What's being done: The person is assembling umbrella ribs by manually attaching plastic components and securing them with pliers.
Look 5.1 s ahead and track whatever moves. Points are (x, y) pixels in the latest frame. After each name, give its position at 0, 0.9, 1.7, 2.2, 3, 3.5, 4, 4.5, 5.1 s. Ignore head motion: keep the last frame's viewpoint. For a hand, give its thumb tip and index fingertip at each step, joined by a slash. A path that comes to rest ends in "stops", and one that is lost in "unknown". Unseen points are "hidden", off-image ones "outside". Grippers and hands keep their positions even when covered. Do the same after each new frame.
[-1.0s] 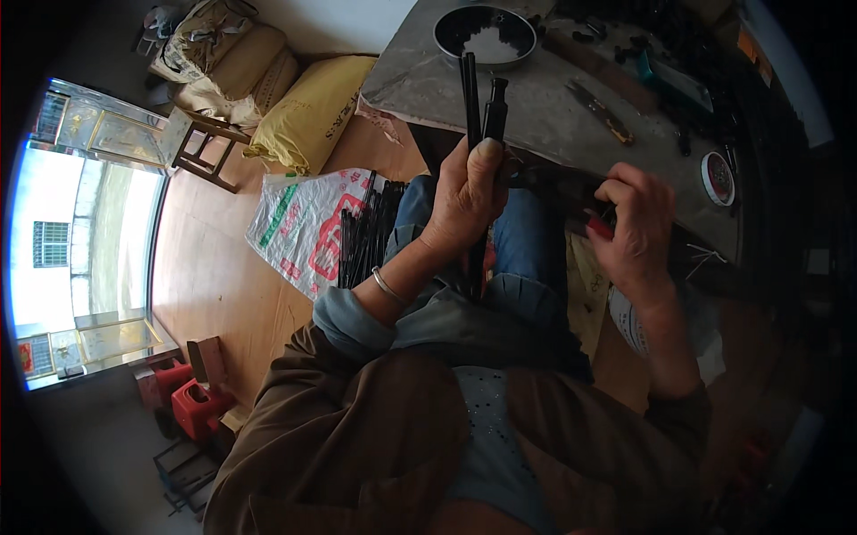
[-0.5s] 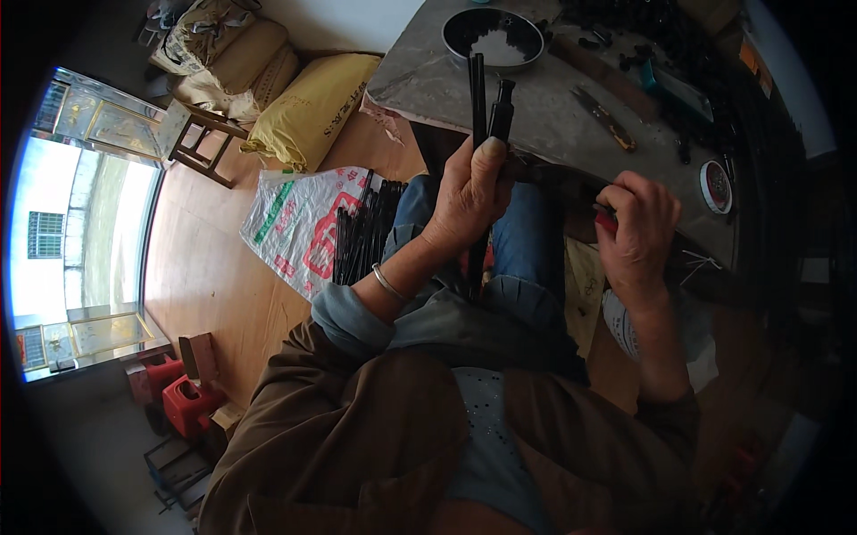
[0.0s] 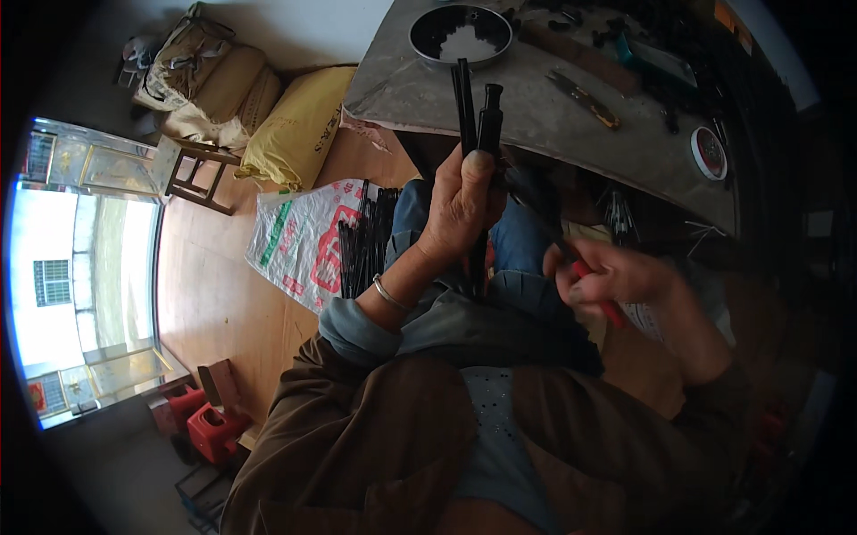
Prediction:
black umbrella rib bundle with plastic runner: (478, 146) (476, 155) (483, 156) (520, 172) (515, 155) (513, 152) (533, 159) (520, 149) (511, 153)
red-handled pliers: (557, 238) (567, 225) (562, 244) (583, 264) (583, 258) (575, 248) (612, 227) (621, 187) (592, 206)
left hand: (479, 144)/(501, 164) (474, 162)/(508, 174) (462, 154)/(508, 176) (504, 166)/(540, 190) (507, 149)/(541, 188) (502, 138)/(536, 186) (533, 149)/(553, 193) (523, 140)/(533, 188) (511, 152)/(525, 206)
right hand: (581, 279)/(563, 266) (585, 274)/(572, 252) (566, 268)/(561, 253) (601, 308)/(587, 324) (596, 270)/(570, 271) (569, 272)/(571, 298) (625, 256)/(632, 243) (662, 199)/(660, 184) (611, 223)/(617, 206)

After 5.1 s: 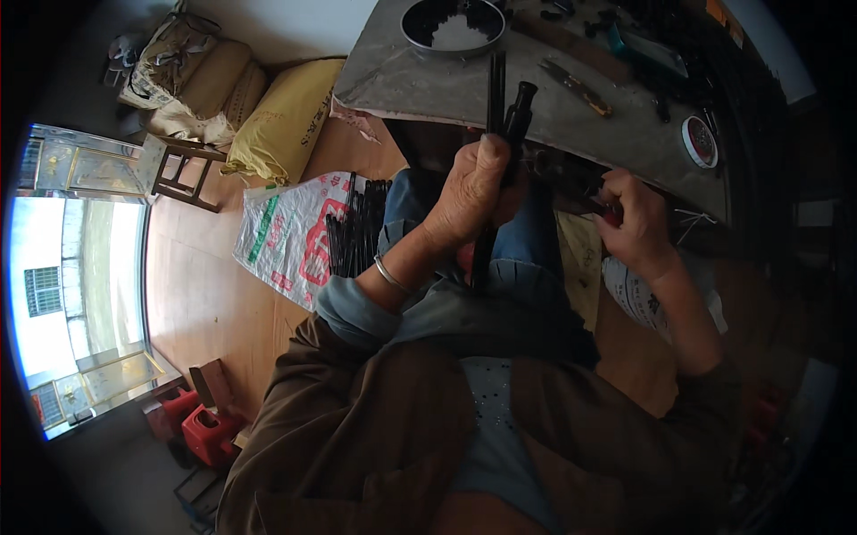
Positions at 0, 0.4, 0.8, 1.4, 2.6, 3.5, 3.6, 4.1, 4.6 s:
black umbrella rib bundle with plastic runner: (503, 138) (494, 132) (493, 134) (504, 134) (488, 137) (499, 141) (490, 135) (488, 129) (482, 129)
red-handled pliers: (584, 191) (594, 182) (585, 201) (573, 241) (580, 207) (588, 233) (578, 211) (554, 233) (545, 234)
left hand: (505, 137)/(517, 191) (508, 135)/(514, 163) (534, 141)/(526, 158) (516, 131)/(534, 158) (500, 127)/(523, 161) (511, 134)/(530, 166) (497, 125)/(522, 159) (475, 106)/(524, 156) (467, 106)/(518, 162)
right hand: (602, 208)/(609, 191) (625, 203)/(622, 175) (603, 223)/(607, 200) (584, 287)/(575, 276) (601, 251)/(588, 237) (607, 283)/(606, 277) (599, 262)/(588, 244) (566, 245)/(539, 262) (557, 248)/(542, 290)

